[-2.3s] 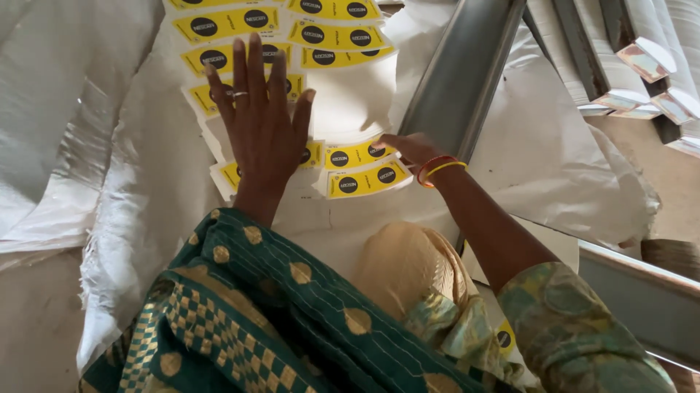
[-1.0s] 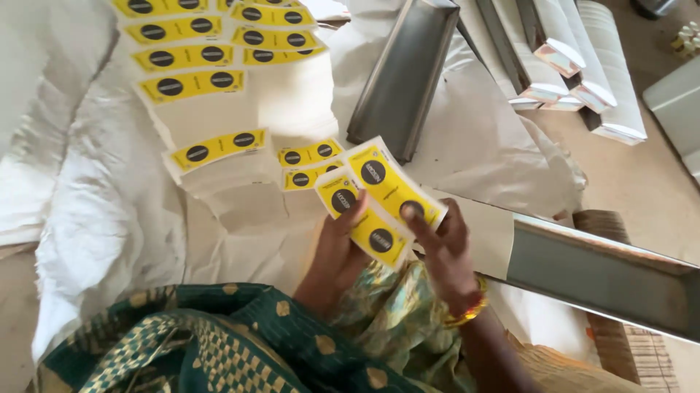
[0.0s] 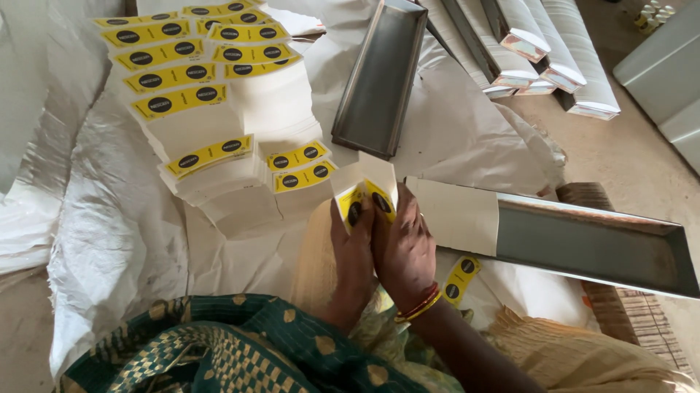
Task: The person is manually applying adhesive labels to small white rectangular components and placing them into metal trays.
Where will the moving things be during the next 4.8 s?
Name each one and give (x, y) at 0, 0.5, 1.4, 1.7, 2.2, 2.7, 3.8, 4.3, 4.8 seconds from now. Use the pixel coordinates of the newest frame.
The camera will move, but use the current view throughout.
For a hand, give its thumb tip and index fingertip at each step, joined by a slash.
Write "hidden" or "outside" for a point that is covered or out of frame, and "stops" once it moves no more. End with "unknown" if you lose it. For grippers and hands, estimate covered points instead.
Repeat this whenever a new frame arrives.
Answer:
stack of yellow Nescafe paper blanks: (365, 194) (380, 181) (385, 225) (381, 213) (359, 230) (336, 234) (364, 226) (363, 234) (341, 228)
left hand: (365, 201)/(358, 185) (375, 200)/(368, 177) (388, 227)/(393, 213) (359, 242)/(365, 194) (336, 257)/(343, 215) (358, 264)/(335, 225) (356, 253)/(352, 210) (353, 255)/(351, 223) (353, 260)/(336, 219)
right hand: (381, 214)/(405, 183) (382, 206)/(412, 177) (385, 215)/(389, 210) (397, 235)/(394, 161) (380, 246)/(358, 204) (347, 277)/(351, 214) (363, 251)/(356, 207) (357, 262)/(356, 216) (350, 252)/(377, 182)

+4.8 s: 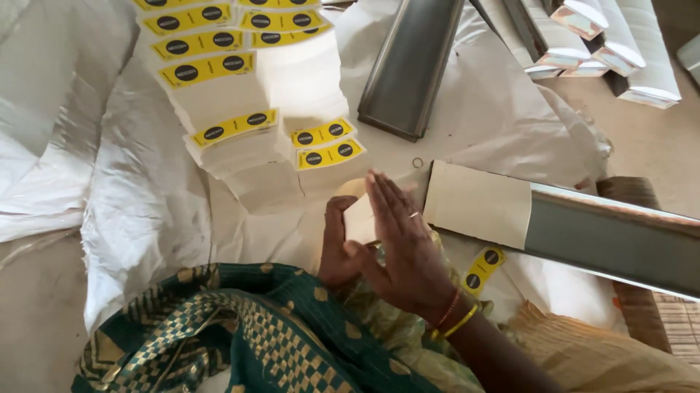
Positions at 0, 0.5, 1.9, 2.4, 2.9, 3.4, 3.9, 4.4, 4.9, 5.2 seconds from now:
stack of yellow Nescafe paper blanks: (362, 219) (362, 217) (468, 185) (561, 199) (555, 204) (555, 204) hidden hidden hidden hidden
stack of yellow Nescafe paper blanks: hidden hidden hidden (320, 145) (320, 145) (320, 145) (320, 145) (311, 126) (361, 129) (368, 155)
left hand: (369, 245)/(354, 203) (368, 245)/(351, 202) (356, 226)/(343, 193) (390, 245)/(388, 232) (389, 243)/(386, 230) (376, 239)/(372, 224) (203, 83)/(182, 57) (260, 74)/(220, 39) (270, 78)/(226, 40) (356, 163)/(365, 159)
right hand: (367, 239)/(401, 167) (403, 257)/(445, 176) (450, 229)/(478, 193) (528, 216)/(558, 221) (522, 223)/(536, 218) (516, 187)/(529, 170) (351, 142)/(360, 132) (314, 105)/(319, 117) (381, 119)/(387, 122) (409, 156)/(407, 150)

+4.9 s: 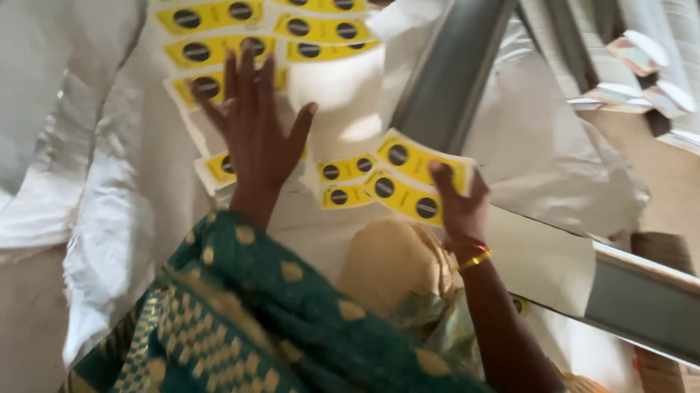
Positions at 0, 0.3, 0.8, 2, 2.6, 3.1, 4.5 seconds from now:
stack of yellow Nescafe paper blanks: (418, 180) (435, 224) (467, 290) outside (579, 382) (459, 370) (436, 360)
left hand: (319, 108)/(275, 60) (411, 221)/(413, 209) (452, 282)/(443, 255) (465, 320)/(467, 312) (410, 296)/(408, 280) (454, 361)/(450, 314) (426, 343)/(413, 294)
right hand: (436, 165)/(439, 166) (479, 227)/(470, 212) (444, 293)/(468, 267) (528, 342)/(502, 316) (575, 337)/(563, 312) (462, 317)/(478, 283) outside/(438, 313)

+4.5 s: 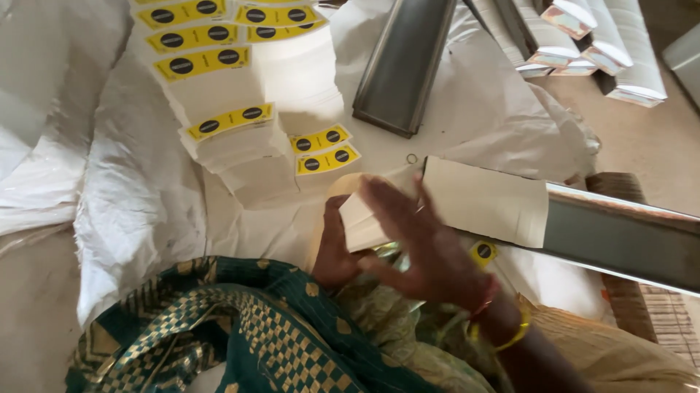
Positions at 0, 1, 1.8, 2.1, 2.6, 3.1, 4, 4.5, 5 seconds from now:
stack of yellow Nescafe paper blanks: (366, 222) (379, 220) (366, 229) (355, 228) (385, 224) (365, 218) (564, 204) (567, 218) (567, 218)
left hand: (379, 244)/(363, 200) (380, 245)/(366, 201) (375, 251)/(348, 208) (374, 255)/(349, 204) (374, 242)/(369, 200) (349, 239)/(338, 188) (387, 243)/(390, 226) (389, 240)/(390, 225) (387, 232)/(388, 213)
right hand: (353, 272)/(364, 184) (376, 246)/(380, 200) (381, 250)/(432, 175) (364, 260)/(385, 179) (390, 248)/(392, 201) (392, 246)/(394, 202) (548, 215)/(581, 219) (562, 225)/(574, 225) (550, 243)/(570, 224)

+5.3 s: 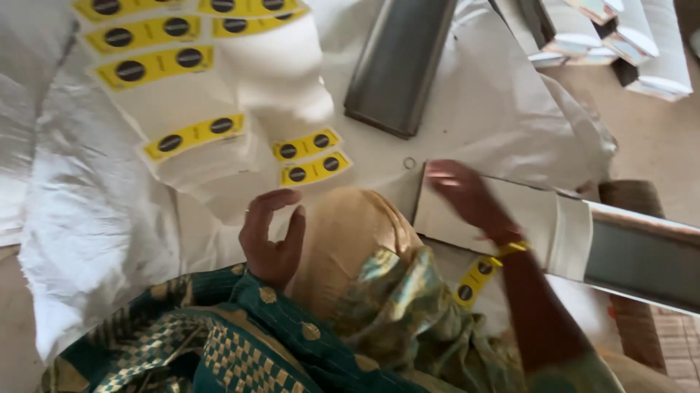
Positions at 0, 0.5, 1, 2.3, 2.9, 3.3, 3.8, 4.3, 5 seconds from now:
stack of yellow Nescafe paper blanks: (311, 157) (310, 152) (361, 136) (424, 258) (421, 246) (407, 309) (524, 302) (402, 316) (368, 282)
left hand: (298, 210)/(293, 197) (166, 69)/(138, 44) (234, 56)/(187, 20) (407, 227)/(405, 223) (403, 246)/(386, 213) (356, 240)/(373, 247) (289, 202)/(301, 215) (406, 309)/(382, 244) (368, 292)/(351, 245)
right hand: (433, 184)/(432, 171) (326, 141)/(341, 143) (379, 131)/(391, 131) (433, 238)/(436, 207) (405, 251)/(444, 218) (430, 262)/(426, 264) (545, 240)/(521, 238) (399, 261)/(409, 241) (372, 289)/(369, 238)

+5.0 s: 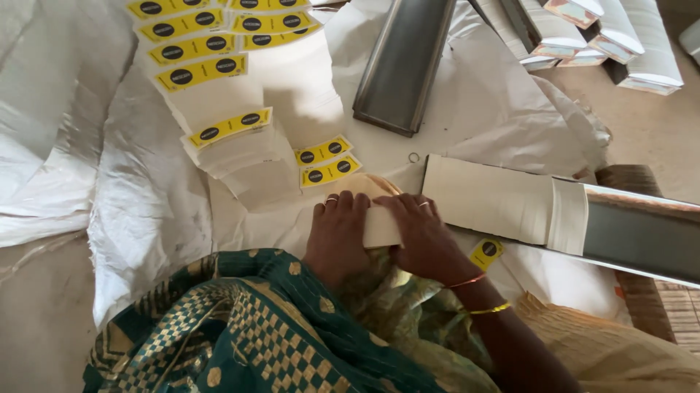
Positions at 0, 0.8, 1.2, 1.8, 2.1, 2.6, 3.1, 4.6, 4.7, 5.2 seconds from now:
stack of yellow Nescafe paper blanks: (381, 226) (361, 225) (387, 225) (380, 232) (358, 232) (360, 216) (384, 222) (619, 229) stops
left hand: (382, 250)/(365, 208) (377, 250)/(352, 206) (365, 247)/(369, 205) (375, 251)/(369, 210) (370, 243)/(362, 207) (374, 242)/(359, 202) (373, 235)/(370, 202) (378, 232)/(372, 221) (360, 223)/(352, 213) (333, 235)/(331, 222)
right hand: (385, 247)/(380, 200) (374, 245)/(404, 167) (389, 249)/(384, 198) (389, 243)/(378, 202) (363, 253)/(360, 174) (366, 245)/(371, 162) (389, 245)/(388, 196) (566, 209)/(588, 204) (553, 183)/(562, 178) (343, 153)/(357, 141)

